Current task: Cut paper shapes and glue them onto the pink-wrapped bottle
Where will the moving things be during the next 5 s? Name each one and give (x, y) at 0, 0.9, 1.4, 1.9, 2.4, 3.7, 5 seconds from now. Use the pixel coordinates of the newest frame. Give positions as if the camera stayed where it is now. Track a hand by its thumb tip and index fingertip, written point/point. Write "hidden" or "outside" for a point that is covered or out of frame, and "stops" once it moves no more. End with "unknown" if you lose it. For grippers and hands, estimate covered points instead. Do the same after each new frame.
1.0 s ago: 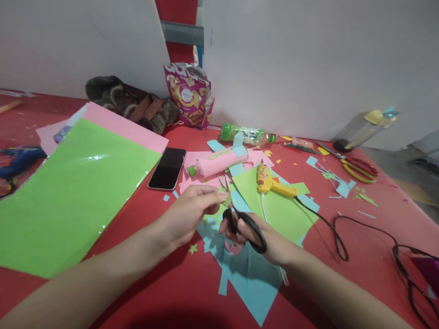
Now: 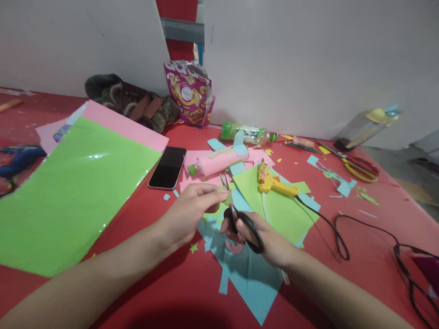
black-handled scissors: (232, 207) (260, 191) (256, 200) (257, 200) (261, 198) (236, 205) (235, 208)
small green paper piece: (224, 194) (234, 214) (232, 223) (233, 215) (234, 209) (223, 184) (225, 188)
left hand: (229, 193)/(220, 206) (238, 209)/(220, 220) (230, 223)/(215, 228) (231, 212)/(227, 219) (237, 210)/(225, 221) (227, 186)/(223, 197) (225, 193)/(226, 201)
right hand: (236, 219)/(226, 233) (241, 203)/(241, 206) (229, 221)/(240, 215) (230, 217)/(243, 211) (233, 213)/(246, 207) (233, 222)/(232, 228) (233, 228)/(230, 231)

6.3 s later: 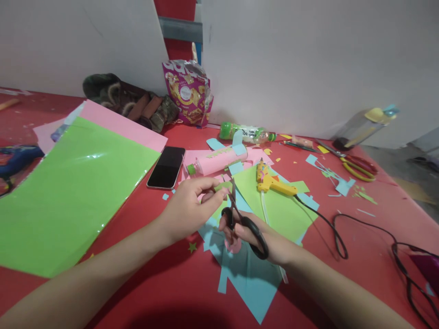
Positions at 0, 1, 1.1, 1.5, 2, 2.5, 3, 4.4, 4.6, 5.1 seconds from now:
left hand: (227, 191)/(225, 200) (224, 192)/(219, 204) (223, 192)/(216, 206) (222, 193)/(215, 205) (222, 195)/(214, 207) (222, 195)/(215, 207) (225, 193)/(212, 207) (229, 197)/(225, 210) (232, 195)/(228, 209) (229, 188)/(226, 201)
right hand: (234, 226)/(229, 232) (231, 227)/(231, 234) (232, 228)/(232, 236) (229, 231)/(228, 242) (228, 232)/(230, 246) (228, 233)/(231, 247) (230, 228)/(233, 243) (239, 228)/(225, 238) (241, 226)/(220, 235) (239, 225)/(225, 232)

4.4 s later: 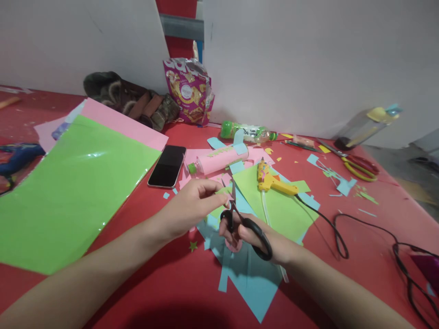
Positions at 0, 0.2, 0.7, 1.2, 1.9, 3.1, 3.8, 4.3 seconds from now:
black-handled scissors: (234, 207) (235, 206) (235, 206) (283, 203) (286, 206) (289, 214) stops
small green paper piece: (225, 192) (225, 191) (223, 186) (232, 203) (234, 206) (231, 211) stops
left hand: (230, 196)/(226, 209) (233, 194)/(229, 208) (230, 187)/(227, 200) (236, 203)/(222, 217) (239, 208)/(231, 222) (239, 212)/(229, 226) stops
right hand: (240, 227)/(226, 237) (242, 225)/(221, 234) (241, 225)/(226, 231) (238, 212)/(254, 206) (238, 211)/(252, 207) (240, 212)/(252, 211) stops

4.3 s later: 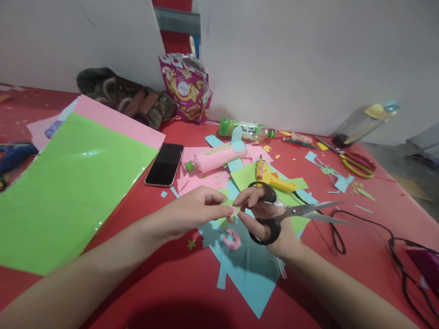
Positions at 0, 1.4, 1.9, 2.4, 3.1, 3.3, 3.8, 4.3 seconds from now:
black-handled scissors: (287, 212) (287, 217) (271, 198) (262, 200) (265, 196) stops
left hand: (235, 212)/(227, 222) (238, 215)/(230, 227) (235, 214)/(216, 224) (233, 209)/(223, 221) (233, 205)/(219, 217) stops
right hand: (239, 212)/(249, 209) (237, 220)/(248, 210) (233, 211)/(249, 206) (228, 211)/(247, 205) (233, 205)/(247, 202) stops

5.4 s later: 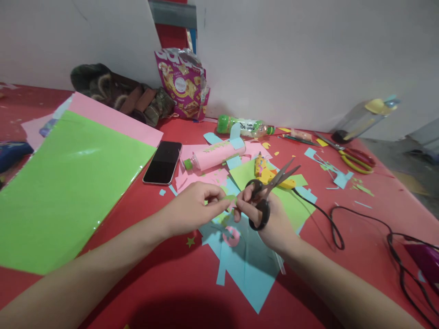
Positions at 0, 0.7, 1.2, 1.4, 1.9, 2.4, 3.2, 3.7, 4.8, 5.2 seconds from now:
black-handled scissors: (266, 192) (265, 193) (262, 195) (264, 192) (262, 196) (262, 196) (261, 193) (234, 204) (230, 209) (231, 208)
small green paper piece: (230, 202) (230, 204) (230, 208) (229, 208) (229, 209) (229, 210) (231, 204) (218, 176) (221, 193) (222, 193)
left hand: (232, 202)/(220, 215) (231, 201)/(223, 214) (230, 203)/(218, 215) (230, 204)/(219, 216) (227, 199)/(214, 212) (224, 206)/(221, 219) (230, 201)/(219, 214) (217, 177)/(210, 191) (223, 194)/(209, 206) (222, 193)/(210, 207)
right hand: (234, 201)/(247, 200) (232, 203)/(246, 200) (229, 206)/(244, 202) (230, 205)/(245, 201) (228, 207)/(245, 202) (226, 210)/(244, 203) (231, 205)/(243, 202) (227, 224)/(226, 222) (230, 233)/(227, 239) (233, 234)/(230, 243)

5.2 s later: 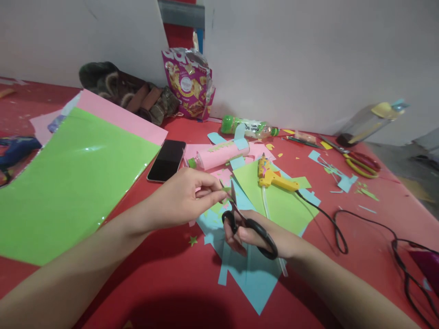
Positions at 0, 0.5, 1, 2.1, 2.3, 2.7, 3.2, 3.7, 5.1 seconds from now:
black-handled scissors: (235, 208) (234, 210) (235, 209) (235, 209) (235, 209) (235, 209) (260, 194) (280, 194) (262, 210)
small green paper piece: (226, 193) (224, 194) (225, 192) (226, 193) (226, 193) (227, 194) (229, 187) (238, 203) (231, 225)
left hand: (227, 193)/(214, 206) (226, 195)/(214, 207) (225, 195)/(213, 207) (225, 195)/(212, 208) (225, 194)/(212, 208) (222, 195)/(217, 206) (226, 188)/(215, 201) (238, 203)/(225, 217) (220, 229)/(210, 237)
right hand: (238, 234)/(234, 244) (236, 234)/(240, 244) (237, 233)/(232, 239) (238, 234)/(234, 241) (239, 233)/(235, 241) (238, 235)/(233, 241) (238, 204)/(240, 207) (244, 199)/(251, 200) (230, 227)/(243, 217)

